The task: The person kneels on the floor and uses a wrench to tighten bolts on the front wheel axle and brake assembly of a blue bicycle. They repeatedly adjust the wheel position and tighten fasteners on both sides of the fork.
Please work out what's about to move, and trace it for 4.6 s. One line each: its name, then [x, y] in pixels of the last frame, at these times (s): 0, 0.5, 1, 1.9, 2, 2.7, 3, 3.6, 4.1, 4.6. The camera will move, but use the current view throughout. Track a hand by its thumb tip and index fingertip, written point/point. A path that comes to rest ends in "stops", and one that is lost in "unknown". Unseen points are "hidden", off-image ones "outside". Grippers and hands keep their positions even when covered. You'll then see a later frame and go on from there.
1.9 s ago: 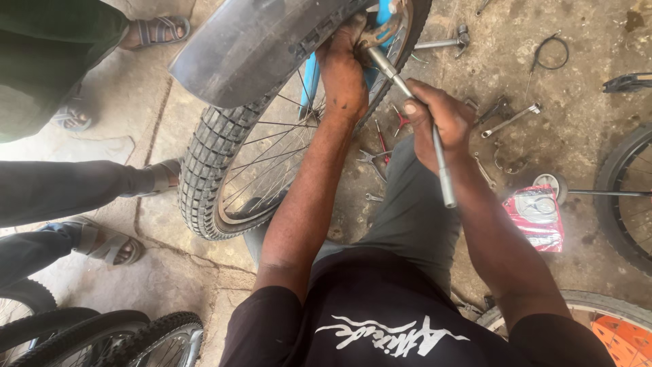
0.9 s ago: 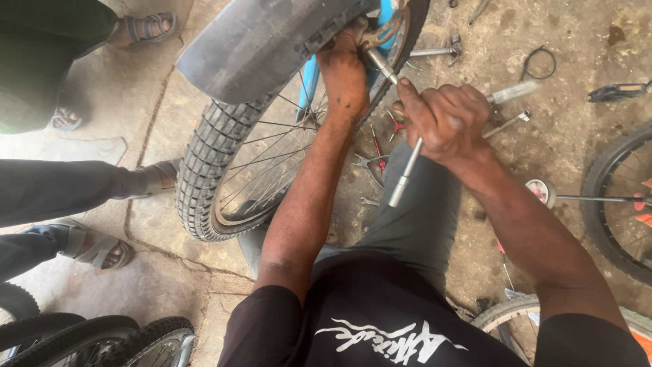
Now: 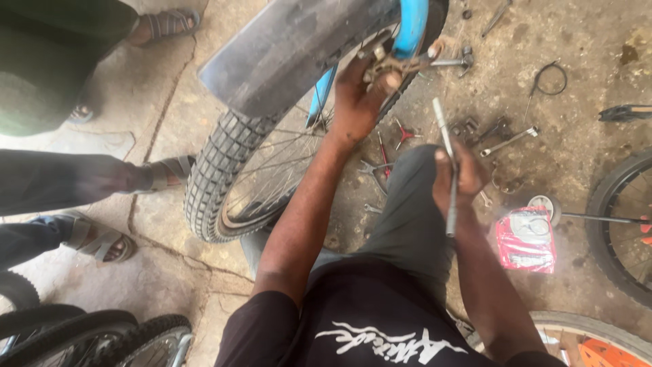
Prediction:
silver Y-shaped socket wrench: [452, 163] [437, 166] [436, 169] [433, 170] [434, 172] [461, 187] [495, 196] [495, 194] [461, 185] [422, 166]
blue bicycle with black mudguard: [318, 102] [319, 103] [323, 109] [341, 113] [341, 113] [328, 121] [325, 122] [335, 119] [337, 118] [394, 70]
left hand: [396, 76]/[389, 44] [393, 77]/[385, 50] [396, 79]/[384, 60] [376, 131]/[362, 112] [336, 148]/[330, 141] [271, 120]/[236, 92] [275, 123]/[241, 82] [275, 115]/[251, 133] [267, 131]/[240, 137] [374, 142]/[337, 133]
right hand: [440, 149]/[451, 139] [424, 154]/[429, 142] [421, 155]/[426, 144] [416, 155]/[420, 145] [417, 156]/[421, 147] [445, 178]/[451, 169] [487, 199]/[497, 193] [485, 198]/[491, 195] [450, 186]/[465, 177] [398, 203]/[401, 195]

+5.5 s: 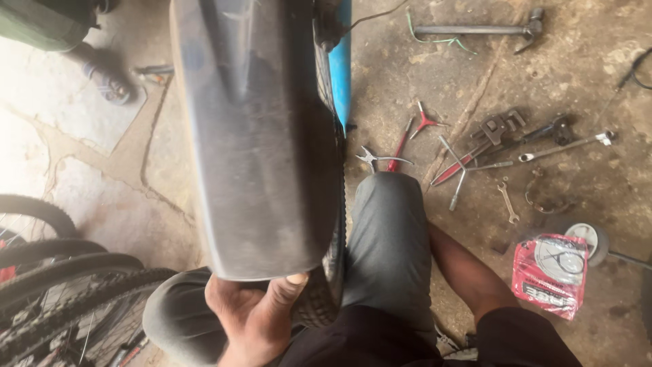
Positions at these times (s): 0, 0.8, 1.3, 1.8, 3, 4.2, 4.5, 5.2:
small silver open-ended spanner: hidden [502, 310] [464, 195] [480, 190] [203, 111] [254, 77] [294, 143] [271, 76]
blue bicycle with black mudguard: [285, 112] [296, 51] [316, 51] [315, 48] [301, 40] [356, 61] stops
left hand: [302, 269]/[282, 241] [333, 194]/[306, 137] [309, 188]/[308, 161] [247, 142]/[265, 25] [266, 125]/[267, 21] [332, 51]/[341, 67] [333, 49]/[340, 59] [334, 48]/[341, 59]
right hand: [437, 198]/[436, 190] [466, 283]/[484, 275] [474, 213]/[488, 198] [489, 213]/[513, 198] [244, 112]/[270, 93] [288, 90]/[302, 104] [313, 160]/[326, 134] [306, 115]/[314, 100]

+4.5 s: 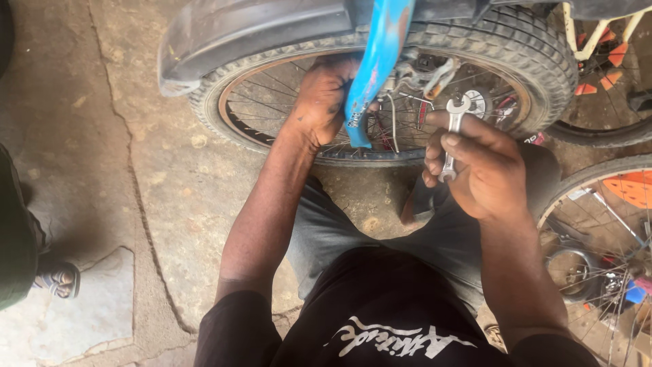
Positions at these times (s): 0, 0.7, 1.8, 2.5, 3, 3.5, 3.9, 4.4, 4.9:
small silver open-ended spanner: [452, 138] [407, 103] [399, 100] [399, 114] [421, 139] [447, 118] [405, 115] [407, 104] [399, 94]
left hand: [368, 67]/[376, 70] [364, 66]/[373, 70] [368, 76]/[375, 77] [361, 71]/[365, 74] [360, 71]/[365, 78] [361, 74]/[368, 81] [362, 76]/[372, 78] stops
right hand: [456, 142]/[434, 122] [417, 120]/[417, 104] [435, 124]/[418, 104] [400, 129]/[397, 121] [424, 132]/[414, 126] [458, 131]/[461, 125] [424, 120]/[426, 109] [419, 117]/[421, 102] [419, 129]/[405, 91]

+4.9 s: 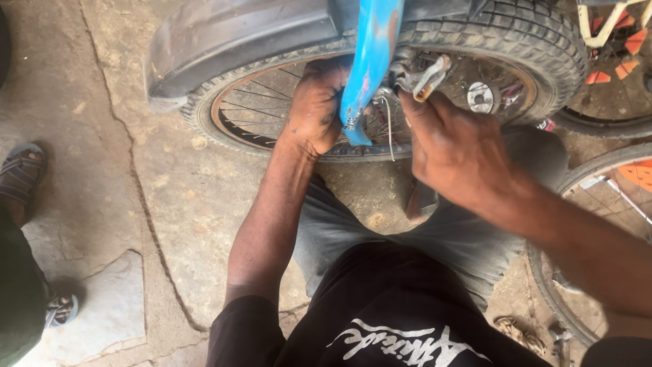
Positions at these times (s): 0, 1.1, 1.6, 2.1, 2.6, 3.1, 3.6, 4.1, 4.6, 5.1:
small silver open-ended spanner: [395, 93] [403, 119] [394, 108] [389, 104] [389, 104] [382, 125] [382, 139] [385, 140] [395, 136] [397, 134]
left hand: [359, 73]/[365, 75] [352, 74]/[360, 78] [351, 75]/[358, 73] [354, 75]/[363, 76] [355, 74]/[363, 76] [352, 73]/[361, 72] [349, 74]/[359, 72] [339, 67]/[351, 63] [343, 65]/[363, 68] [344, 62]/[365, 69]
right hand: [417, 128]/[401, 90] [424, 135]/[419, 114] [408, 121]/[413, 114] [394, 135]/[394, 107] [402, 131]/[395, 103] [422, 153]/[412, 131] [392, 110]/[377, 103] [373, 107]/[379, 84] [372, 102]/[376, 77] [375, 101]/[381, 80]

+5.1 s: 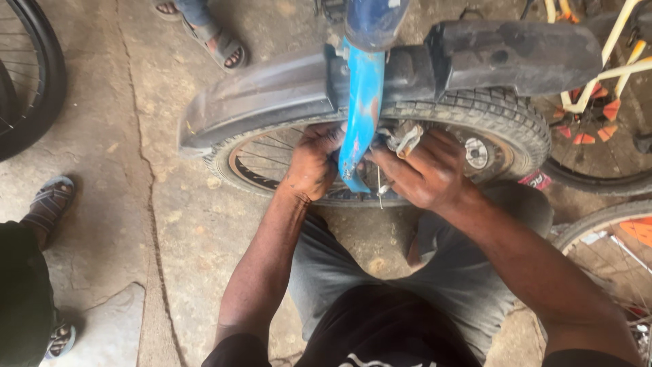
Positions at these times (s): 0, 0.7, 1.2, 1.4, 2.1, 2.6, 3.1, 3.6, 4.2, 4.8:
small silver open-ended spanner: [385, 188] [389, 186] [390, 185] [389, 190] [390, 152] [383, 158] [391, 157] [388, 161] [422, 188] [402, 192]
right hand: [368, 159]/[372, 143] [384, 156]/[374, 147] [387, 158]/[374, 147] [388, 166]/[379, 158] [410, 165]/[405, 157] [382, 170]/[380, 164] [411, 168]/[406, 163] [395, 165]/[396, 160] [401, 170]/[416, 153] [392, 203]/[396, 192]

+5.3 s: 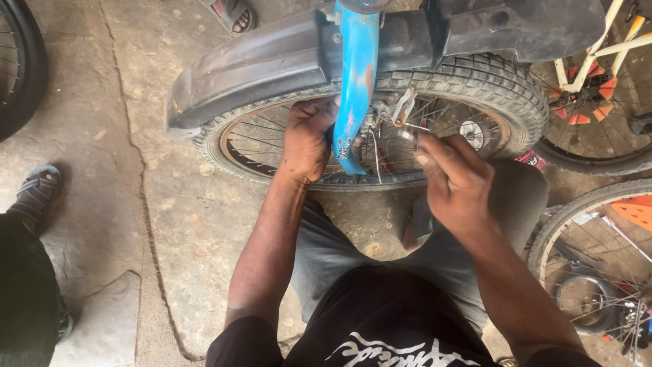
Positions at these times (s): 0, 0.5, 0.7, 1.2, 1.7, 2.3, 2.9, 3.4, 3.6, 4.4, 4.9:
small silver open-ended spanner: [412, 139] [544, 164] [420, 118] [458, 121] [387, 139] [385, 130] stops
right hand: [419, 152]/[419, 132] [476, 160]/[478, 141] [431, 141]/[433, 126] [449, 138]/[452, 121] [409, 144]/[400, 128] [410, 138]/[402, 127] [412, 137]/[398, 131] [403, 136]/[398, 128] [398, 139]/[397, 132] [404, 139]/[401, 134] [401, 140]/[401, 135]

